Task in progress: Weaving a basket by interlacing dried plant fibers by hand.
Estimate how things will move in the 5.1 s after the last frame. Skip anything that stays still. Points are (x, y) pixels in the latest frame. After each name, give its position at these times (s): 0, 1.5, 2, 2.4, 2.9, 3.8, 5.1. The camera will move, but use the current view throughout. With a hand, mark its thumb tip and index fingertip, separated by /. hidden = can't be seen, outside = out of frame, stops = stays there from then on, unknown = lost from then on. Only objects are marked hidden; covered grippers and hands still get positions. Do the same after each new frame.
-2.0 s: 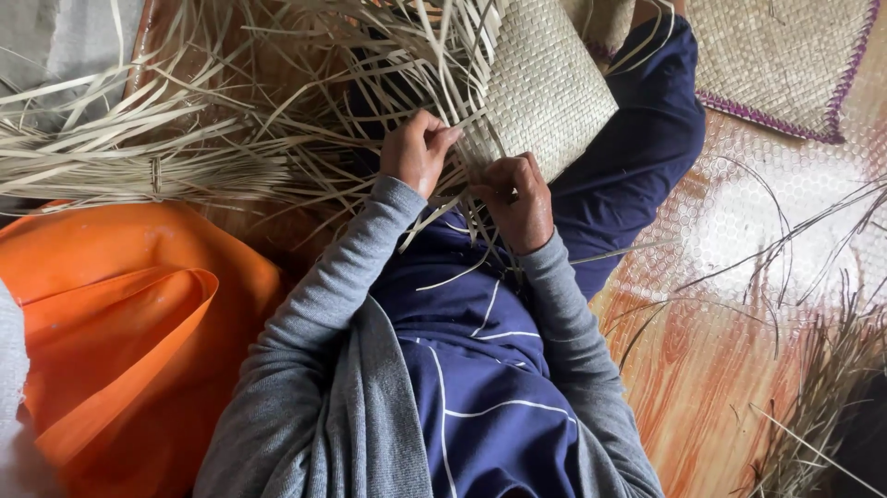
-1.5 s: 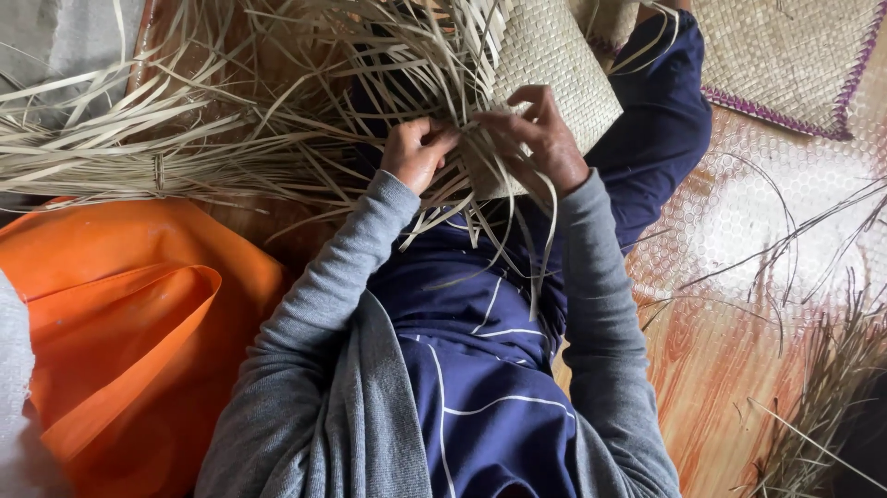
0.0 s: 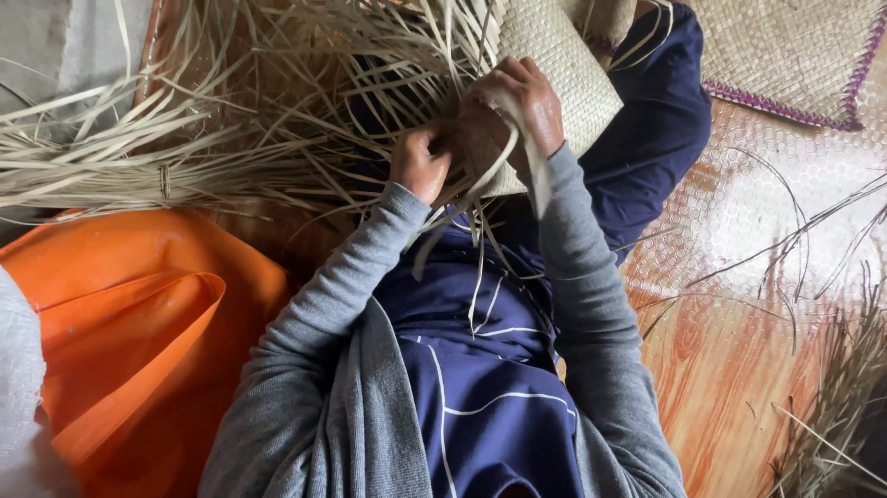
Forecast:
partly woven straw basket: (532, 83) (532, 83) (536, 80) (534, 81) (537, 77) (536, 76) (527, 116)
left hand: (451, 148)/(461, 129) (467, 138)/(475, 129) (476, 136)/(476, 127) (482, 123)/(475, 142) (478, 132)/(480, 119) (486, 113)/(464, 139) (461, 126)/(442, 132)
right hand: (483, 95)/(469, 86) (491, 116)/(495, 114) (491, 109)/(491, 108) (506, 136)/(507, 141) (483, 76)/(494, 76) (521, 137)/(515, 130) (538, 232)/(595, 200)

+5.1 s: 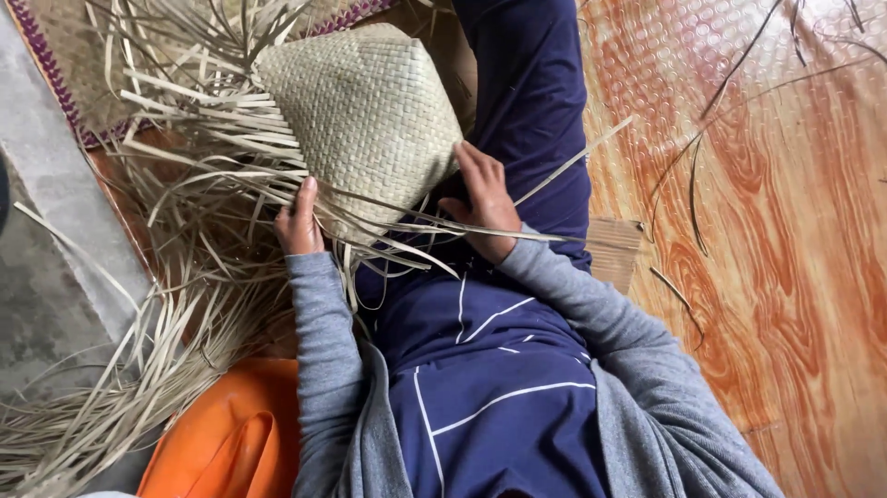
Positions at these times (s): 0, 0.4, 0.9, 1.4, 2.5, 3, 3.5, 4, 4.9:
partly woven straw basket: (346, 127) (345, 130) (347, 133) (346, 136) (360, 108) (360, 117) (350, 116) (334, 142) (352, 113)
left hand: (314, 176)/(315, 187) (315, 185)/(314, 189) (312, 188)/(311, 191) (313, 188)/(314, 195) (360, 177)/(366, 192) (376, 201)/(373, 201) (365, 206)/(361, 205) (334, 220)/(332, 224) (360, 190)/(368, 193)
right hand: (439, 205)/(455, 144) (409, 218)/(442, 139) (406, 212)/(444, 135) (408, 211)/(441, 133) (403, 183)/(454, 91) (375, 180)/(440, 82) (371, 193)/(426, 90) (350, 221)/(385, 118) (368, 179)/(413, 76)

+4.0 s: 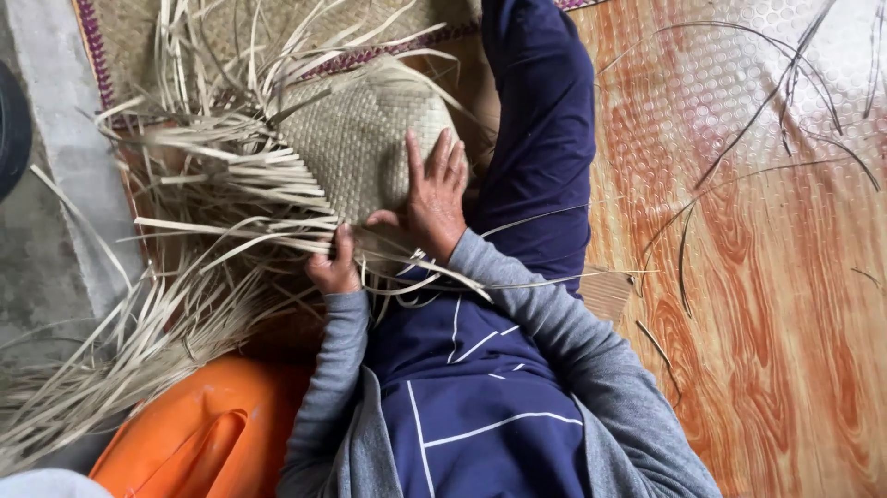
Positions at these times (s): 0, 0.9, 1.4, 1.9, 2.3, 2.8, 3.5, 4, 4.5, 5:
partly woven straw basket: (358, 149) (379, 124) (380, 121) (374, 118) (389, 106) (398, 114) (393, 118) (399, 112) (390, 111) (374, 144)
left hand: (347, 225)/(345, 228) (378, 198)/(384, 202) (391, 202)/(391, 205) (396, 201)/(393, 204) (391, 173)/(393, 177) (393, 158)/(394, 178) (376, 194)/(383, 201) (409, 175)/(413, 183) (404, 165)/(401, 170) (406, 187)/(381, 189)
right hand: (364, 227)/(411, 132) (386, 188)/(442, 96) (386, 186)/(446, 92) (381, 190)/(440, 91) (388, 261)/(371, 217) (464, 212)/(453, 215) (406, 198)/(400, 192) (398, 202)/(388, 192) (388, 178)/(358, 175) (345, 327)/(360, 324)

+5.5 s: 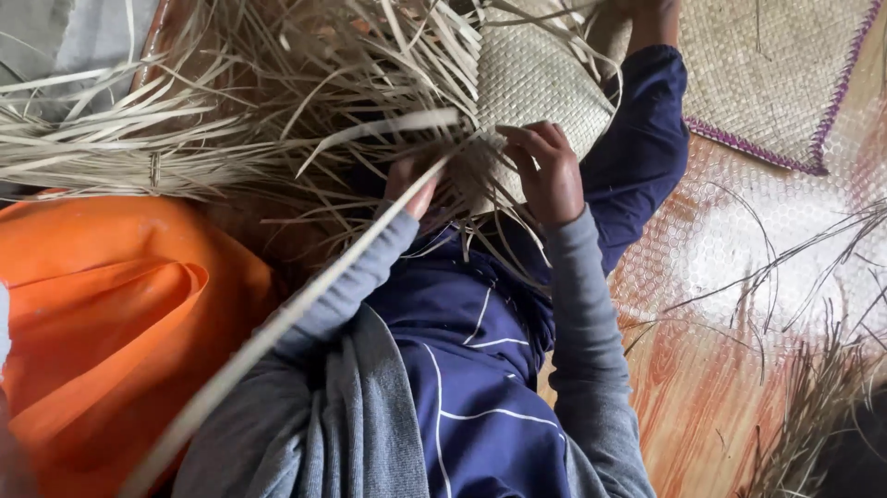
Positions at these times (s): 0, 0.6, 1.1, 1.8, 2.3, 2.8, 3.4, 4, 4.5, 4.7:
left hand: (450, 167)/(448, 158) (442, 151)/(427, 156) (449, 162)/(445, 164) (434, 172)/(447, 158) (446, 159)/(439, 123) (448, 161)/(449, 158) (448, 165)/(450, 160) (457, 154)/(462, 150) (463, 148)/(462, 147) (467, 147)/(460, 159)
right hand: (502, 144)/(498, 130) (482, 155)/(474, 145) (477, 161)/(461, 135) (456, 174)/(452, 172) (443, 151)/(462, 145) (447, 161)/(454, 153) (453, 124)/(455, 116) (472, 152)/(471, 148) (476, 132)/(486, 130) (482, 159)/(481, 145)

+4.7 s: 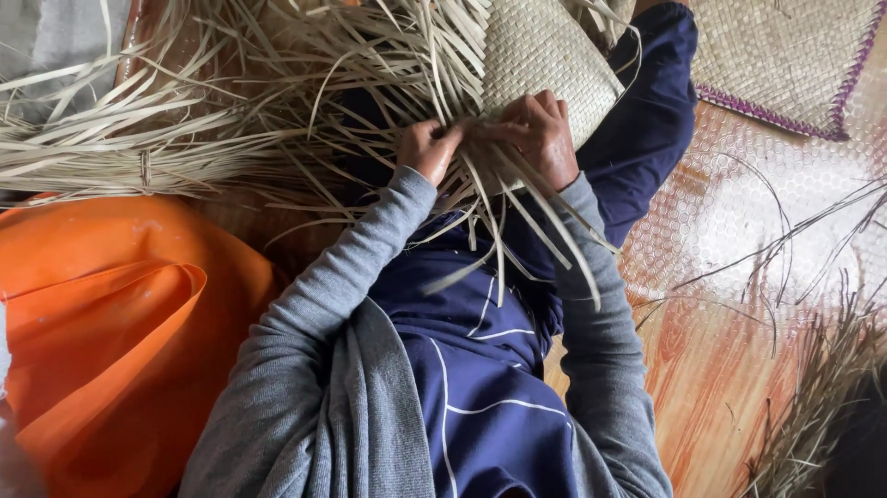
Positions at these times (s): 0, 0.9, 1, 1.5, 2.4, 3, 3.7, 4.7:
left hand: (464, 128)/(457, 141) (476, 118)/(467, 137) (481, 115)/(471, 132) (492, 120)/(484, 142) (488, 118)/(488, 131) (509, 151)/(498, 134) (506, 152)/(494, 134) (499, 122)/(485, 140)
right hand: (480, 143)/(479, 128) (494, 139)/(494, 134) (494, 136)/(497, 130) (457, 61)/(471, 59) (608, 137)/(617, 138) (484, 89)/(490, 85) (479, 46)/(478, 53) (531, 171)/(531, 168)

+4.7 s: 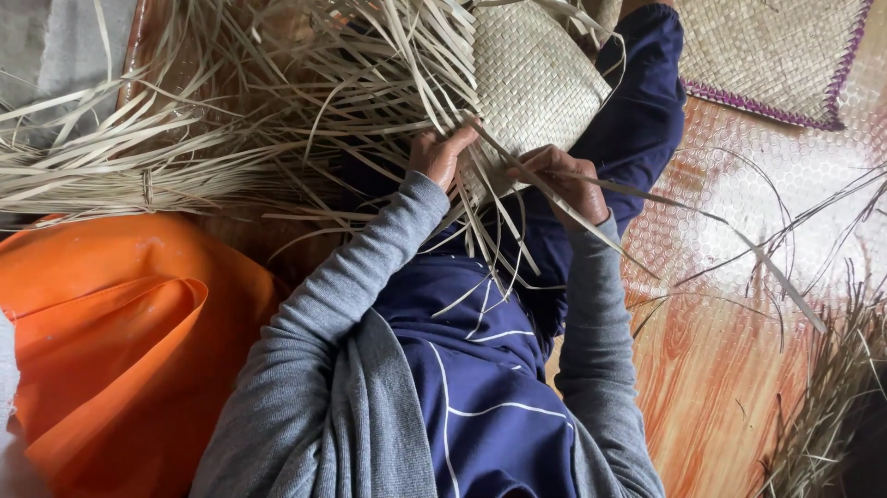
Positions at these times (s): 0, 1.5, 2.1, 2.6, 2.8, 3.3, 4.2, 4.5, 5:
partly woven straw basket: (517, 83) (506, 96) (501, 91) (497, 95) (494, 93) (495, 94) (505, 104) stops
left hand: (483, 131)/(471, 149) (440, 158)/(443, 160) (448, 158)/(447, 164) (436, 177)/(436, 169) (429, 167)/(421, 166) (417, 162)/(415, 179) (434, 173)/(433, 176) (440, 174)/(436, 176) (430, 157)/(425, 182)
right hand: (517, 176)/(517, 173) (600, 234)/(607, 223) (457, 216)/(461, 191) (460, 200)/(461, 190) (455, 188)/(453, 183) (419, 148)/(414, 156) (479, 232)/(477, 227) (485, 235)/(486, 229) (540, 276)/(530, 276)

